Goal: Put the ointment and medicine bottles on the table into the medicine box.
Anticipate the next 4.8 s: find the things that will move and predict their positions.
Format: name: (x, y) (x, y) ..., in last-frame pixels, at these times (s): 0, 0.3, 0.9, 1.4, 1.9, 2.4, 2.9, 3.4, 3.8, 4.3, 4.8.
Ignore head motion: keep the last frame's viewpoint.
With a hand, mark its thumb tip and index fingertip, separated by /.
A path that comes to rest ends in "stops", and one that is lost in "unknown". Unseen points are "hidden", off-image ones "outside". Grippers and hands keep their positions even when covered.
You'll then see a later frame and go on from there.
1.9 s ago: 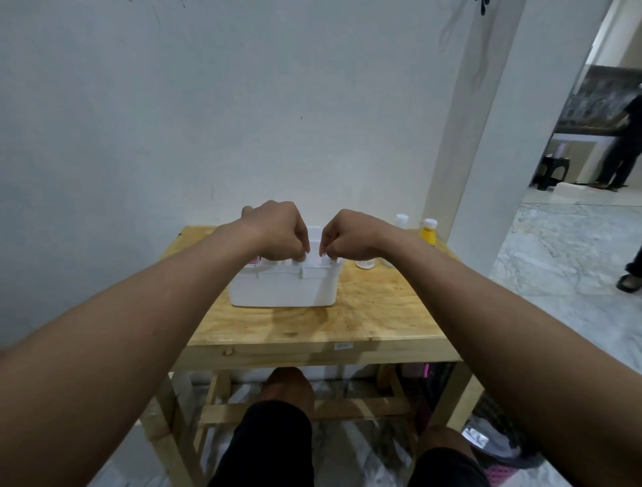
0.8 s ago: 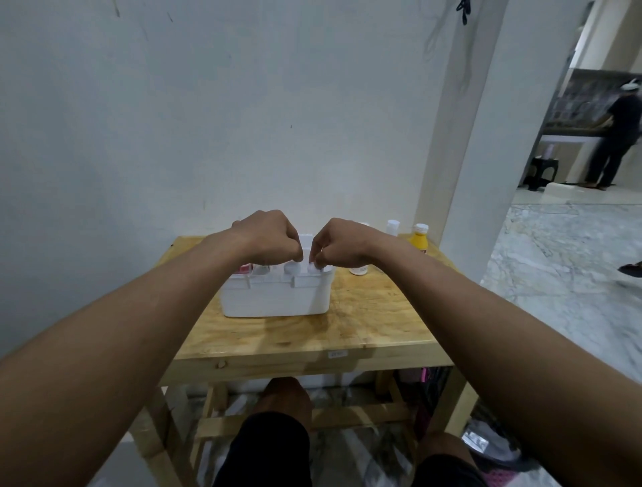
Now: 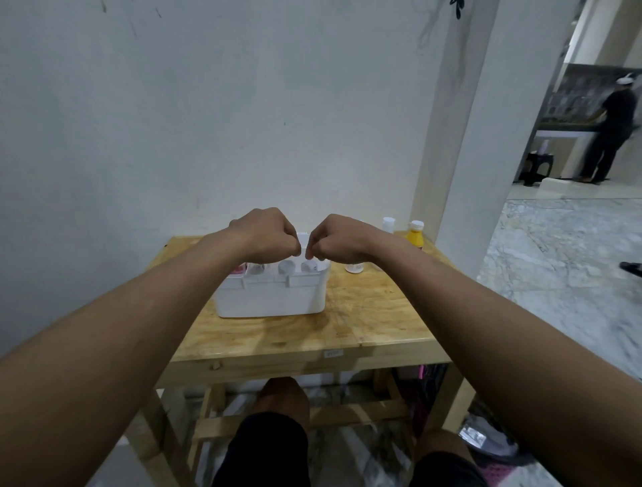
white bottle with red label: (354, 265) (354, 265) (354, 265) (357, 235) (312, 212) (287, 241) (286, 256) (284, 257) (283, 248) stops
white bottle with green label: (387, 229) (387, 229) (387, 229) (388, 237) (357, 205) (320, 209) (307, 242) (309, 252) stops
yellow bottle with white cap: (415, 238) (415, 238) (415, 238) (415, 238) (415, 238) (415, 238) (415, 238) (415, 238) (415, 238) (415, 238) (415, 258)
left hand: (295, 246)/(301, 251) (311, 229)/(317, 231) (370, 233)/(362, 212) (362, 209)/(358, 200) (314, 178)/(314, 170) (291, 217)/(292, 208) (287, 234)/(290, 224) (284, 235)/(287, 225) (282, 228)/(281, 215) (286, 281)/(264, 253) (290, 285)/(267, 252)
right hand: (317, 251)/(306, 259) (339, 232)/(326, 236) (391, 228)/(387, 217) (387, 217)/(384, 208) (359, 175)/(356, 165) (320, 178)/(321, 168) (309, 218)/(305, 210) (309, 237)/(304, 227) (320, 223)/(312, 212) (388, 229)/(385, 204) (414, 235)/(411, 226)

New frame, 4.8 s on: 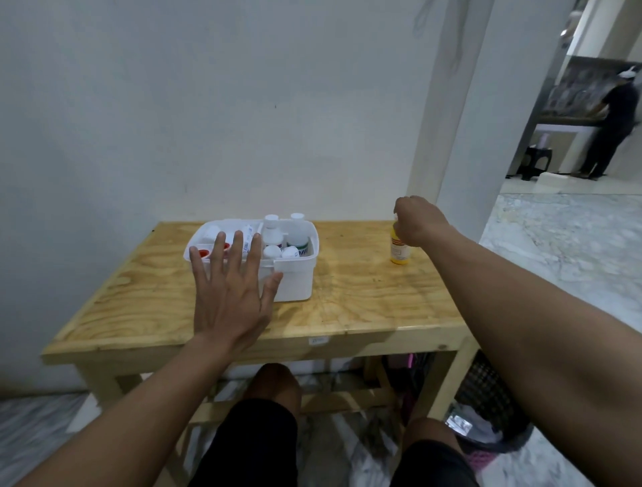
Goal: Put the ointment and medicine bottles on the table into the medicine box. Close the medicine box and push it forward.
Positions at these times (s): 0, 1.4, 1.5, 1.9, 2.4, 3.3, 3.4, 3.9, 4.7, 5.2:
yellow bottle with white cap: (401, 245) (281, 244) stops
left hand: (274, 271)/(252, 238) (271, 269)/(254, 237) (271, 269)/(254, 237) (263, 248)/(249, 222) (245, 198)/(239, 189) (220, 200)/(215, 212) (218, 196)/(219, 207) (186, 155)/(206, 177) (214, 197)/(207, 202) (249, 232)/(228, 209)
right hand: (405, 224)/(402, 215) (281, 233)/(282, 227) (281, 232)/(282, 225) (283, 206)/(286, 209) (290, 189)/(307, 201) (295, 184)/(305, 203) (295, 179)/(307, 198) (321, 144)/(312, 178) (293, 201)/(310, 203) (277, 234)/(298, 210)

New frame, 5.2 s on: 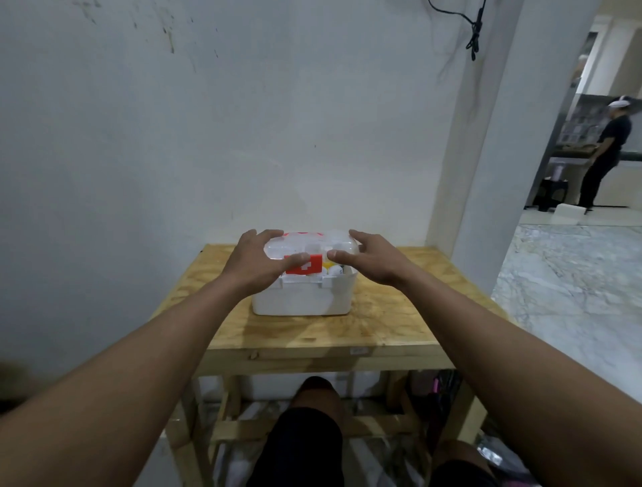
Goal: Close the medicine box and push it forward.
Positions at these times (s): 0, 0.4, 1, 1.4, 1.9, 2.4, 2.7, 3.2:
white medicine box with clear lid and red latch: (304, 278) (304, 278) (304, 278) (308, 278) (306, 278) (311, 267) (334, 241) (344, 232)
yellow bottle with white cap: (328, 265) (328, 265) (328, 265) (328, 265) (328, 265) (335, 257) (354, 237) (358, 229)
small white-capped bottle: (336, 271) (336, 271) (336, 271) (336, 271) (336, 271) (339, 264) (360, 241) (365, 232)
left hand: (305, 251)/(281, 233) (298, 243)/(280, 229) (298, 259)/(284, 238) (304, 287)/(283, 239) (299, 293)/(278, 239) (303, 286)/(273, 232) (327, 259)/(300, 212) (337, 245)/(312, 210)
right hand: (326, 253)/(340, 234) (323, 263)/(341, 227) (333, 262)/(340, 236) (327, 283)/(341, 238) (318, 290)/(340, 240) (333, 288)/(352, 235) (352, 263)/(371, 215) (357, 251)/(372, 216)

